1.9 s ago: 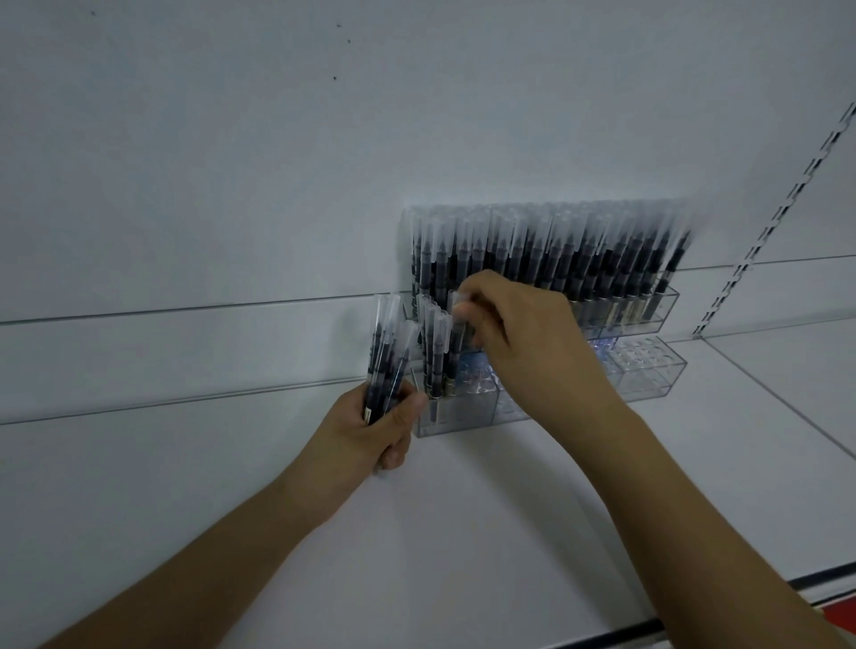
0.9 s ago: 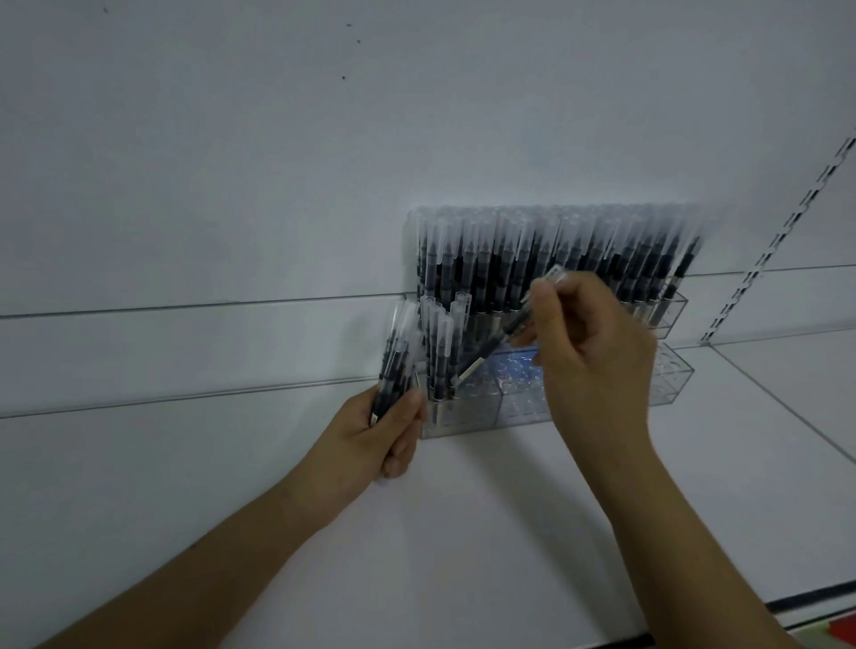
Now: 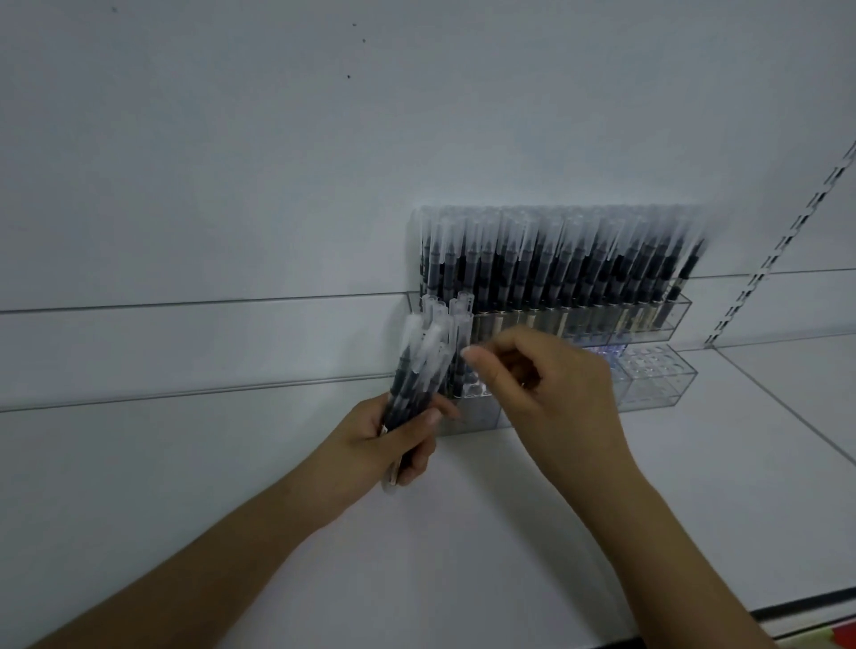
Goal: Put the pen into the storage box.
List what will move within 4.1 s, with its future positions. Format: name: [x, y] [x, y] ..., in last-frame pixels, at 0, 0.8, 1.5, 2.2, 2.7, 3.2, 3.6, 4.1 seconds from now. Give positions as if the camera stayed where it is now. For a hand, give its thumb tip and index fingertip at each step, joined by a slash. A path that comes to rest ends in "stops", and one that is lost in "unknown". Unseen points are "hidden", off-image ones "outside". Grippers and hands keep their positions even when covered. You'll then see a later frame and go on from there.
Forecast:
black pen with clear cap: [424, 388] [516, 309] [476, 345] hidden hidden hidden hidden hidden
black pen with clear cap: hidden hidden hidden [450, 384] [512, 327] [472, 355] [473, 353] hidden
black pen with clear cap: hidden hidden hidden hidden hidden hidden [420, 371] [523, 325]
left hand: [436, 410]/[449, 430] [437, 413]/[447, 434] [434, 418]/[452, 427] [449, 424]/[460, 453] [437, 411]/[449, 438] [437, 410]/[449, 437] [437, 412]/[448, 441] [438, 407]/[448, 456]
right hand: [469, 350]/[479, 367] [546, 272]/[535, 279] [476, 310]/[493, 336] [481, 348]/[475, 342] [543, 276]/[540, 279] [474, 310]/[480, 310] [475, 333]/[479, 344] [554, 291]/[546, 301]

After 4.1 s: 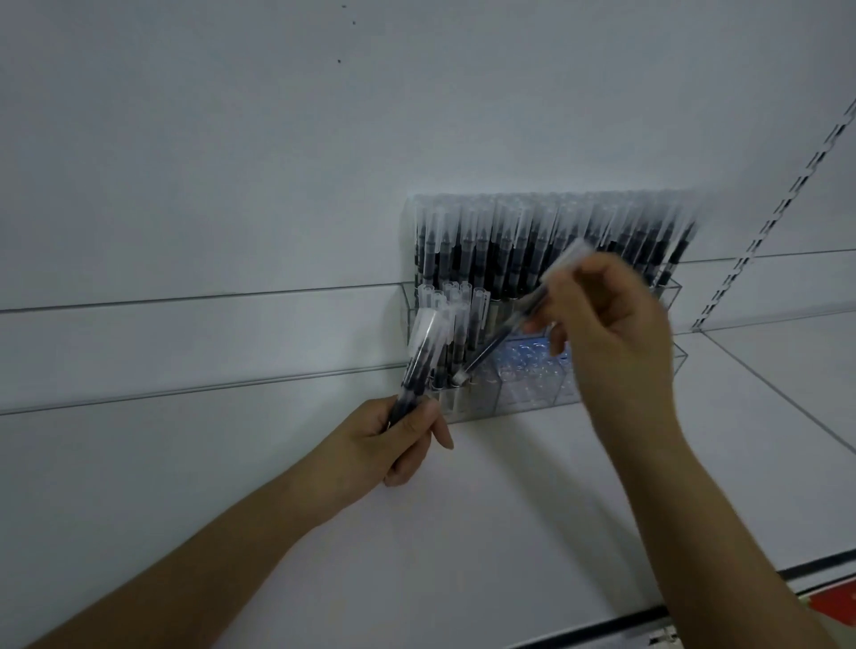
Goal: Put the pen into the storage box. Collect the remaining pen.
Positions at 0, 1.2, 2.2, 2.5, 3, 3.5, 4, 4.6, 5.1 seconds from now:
small bunch of black pens: [416, 376] [427, 386] [430, 371] [439, 397] hidden hidden hidden hidden hidden
black pen with clear cap: hidden [456, 371] [488, 331] [497, 322] hidden hidden hidden hidden hidden
black pen with clear cap: hidden hidden hidden [455, 392] [547, 298] [492, 330] [496, 327] hidden hidden
black pen with clear cap: hidden hidden hidden hidden [431, 374] [437, 381] [447, 399] [516, 331] [525, 332]
left hand: [438, 397]/[449, 446] [448, 406]/[465, 445] [443, 397]/[462, 439] [459, 419]/[475, 460] [455, 408]/[467, 458] [457, 411]/[468, 460] [467, 428]/[481, 472] [494, 514]/[516, 467] [483, 522]/[490, 472]
right hand: [552, 278]/[544, 288] [465, 359]/[459, 364] [498, 322]/[514, 339] [461, 386]/[463, 392] [563, 272]/[555, 287] [488, 313]/[498, 329] [451, 386]/[457, 401] [515, 318]/[527, 338] [523, 325]/[520, 352]

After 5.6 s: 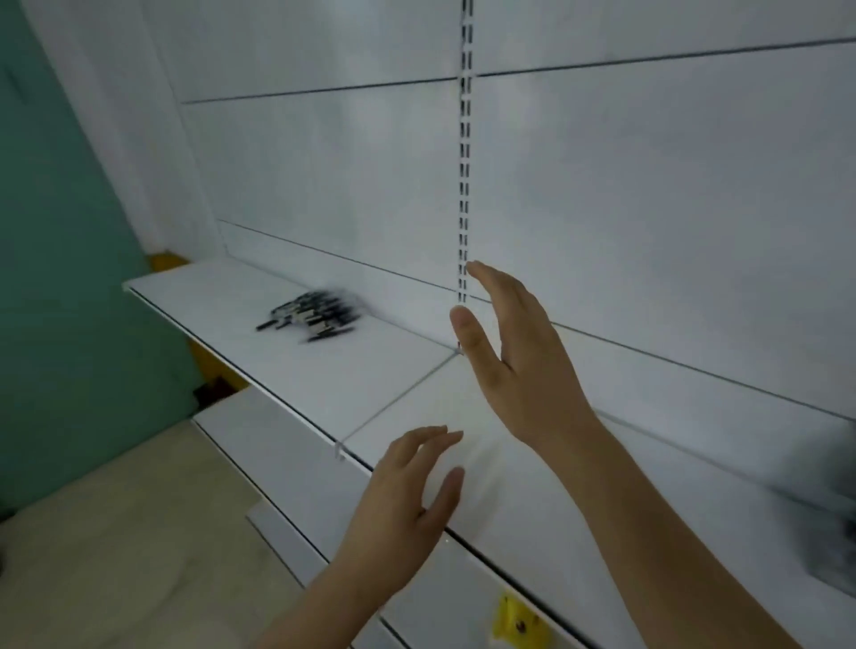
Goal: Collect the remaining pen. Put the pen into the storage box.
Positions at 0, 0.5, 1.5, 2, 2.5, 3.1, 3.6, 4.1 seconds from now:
large bunch of black pens: [297, 310] [297, 310] [296, 296] [291, 286] [260, 281] [311, 296] [465, 414] [776, 578]
left hand: [464, 471]/[467, 430] [265, 352]/[269, 331] [294, 311]/[284, 303] [286, 301]/[275, 295] [271, 289]/[270, 293] [315, 305]/[311, 312] [468, 444]/[465, 437] [819, 647]/[772, 629]
right hand: [462, 310]/[469, 264] [256, 243]/[274, 222] [302, 297]/[319, 279] [306, 299]/[324, 282] [299, 277]/[314, 261] [327, 260]/[351, 237] [525, 389]/[582, 350] outside

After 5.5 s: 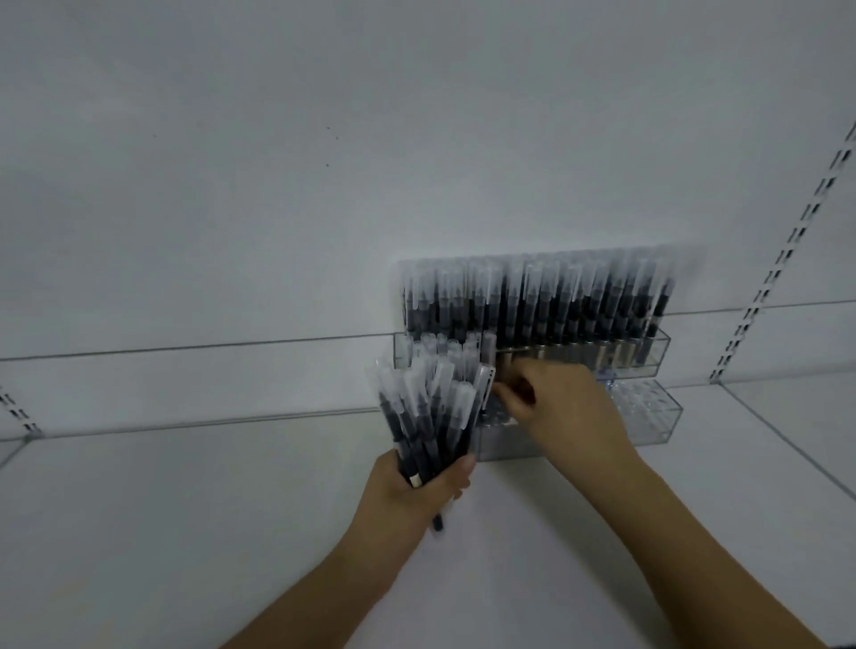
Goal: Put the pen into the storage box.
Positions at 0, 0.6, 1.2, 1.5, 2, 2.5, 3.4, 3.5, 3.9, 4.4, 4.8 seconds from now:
black pen with clear cap: [472, 415] [526, 343] [502, 368] [485, 376] [490, 375] [484, 380] hidden hidden hidden hidden hidden
black pen with clear cap: hidden hidden hidden hidden [464, 432] [465, 435] [499, 394] [541, 363] [492, 387] [490, 390] hidden
right hand: [490, 378]/[506, 392] [524, 333]/[522, 339] [497, 366]/[509, 371] [476, 377]/[491, 379] [483, 375]/[505, 384] [481, 387]/[491, 392] [516, 355]/[506, 374] [568, 320]/[547, 339] [482, 366]/[497, 381] [483, 391]/[492, 405] [462, 414]/[464, 412]

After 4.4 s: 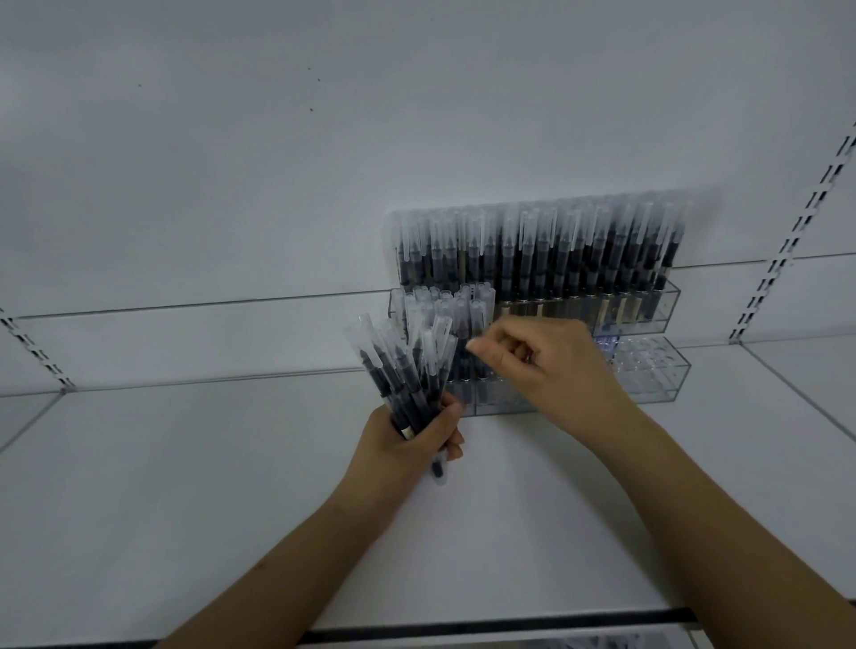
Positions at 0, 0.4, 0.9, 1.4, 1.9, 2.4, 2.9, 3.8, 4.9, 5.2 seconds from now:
black pen with clear cap: [440, 380] [443, 379] [523, 300] [493, 328] [494, 331] [493, 314] hidden hidden hidden hidden
black pen with clear cap: hidden hidden hidden hidden [439, 373] [450, 379] [529, 308] hidden hidden hidden
black pen with clear cap: hidden hidden hidden hidden hidden hidden [439, 370] [441, 371] [526, 316] [493, 346]
left hand: [453, 406]/[458, 415] [458, 409]/[459, 427] [454, 409]/[462, 416] [456, 409]/[460, 418] [456, 411]/[463, 418] [465, 410]/[464, 427] [459, 413]/[465, 419] [460, 413]/[468, 423] stops
right hand: [469, 339]/[483, 357] [451, 364]/[453, 362] [538, 281]/[538, 283] [496, 305]/[501, 309] [492, 309]/[506, 315] [446, 359]/[457, 358] [546, 275]/[543, 280] [469, 329]/[481, 347] [548, 274]/[539, 277] [487, 316]/[496, 324]

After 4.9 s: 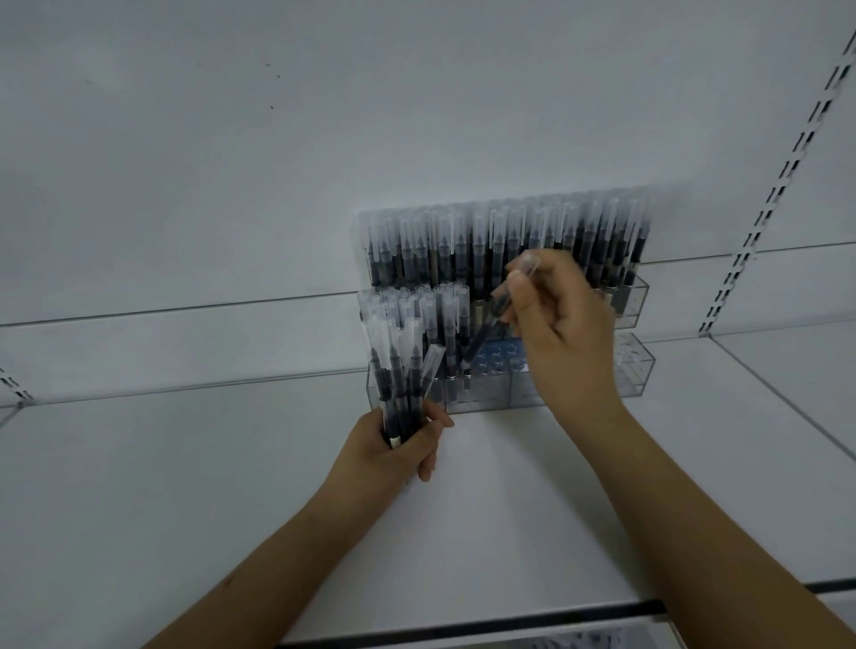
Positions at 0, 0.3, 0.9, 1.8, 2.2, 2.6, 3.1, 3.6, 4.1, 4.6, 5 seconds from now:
black pen with clear cap: [496, 314] [466, 345] hidden hidden hidden hidden hidden hidden hidden hidden hidden
black pen with clear cap: [424, 387] [421, 385] [419, 385] [493, 298] [479, 326] [482, 329] [482, 329] [482, 329] hidden hidden hidden
black pen with clear cap: hidden hidden hidden [426, 373] [425, 372] [426, 373] [471, 329] [509, 304] [481, 339] hidden hidden
black pen with clear cap: hidden hidden hidden hidden hidden hidden hidden [418, 369] [422, 370] [423, 374] [495, 315]
right hand: [517, 271]/[509, 275] [460, 315]/[469, 323] [414, 367]/[420, 377] [506, 265]/[501, 273] [473, 284]/[484, 286] [490, 293]/[503, 333] [487, 298]/[484, 307] [517, 283]/[518, 294] [479, 310]/[489, 318] [424, 370]/[449, 376] [499, 287]/[493, 304]

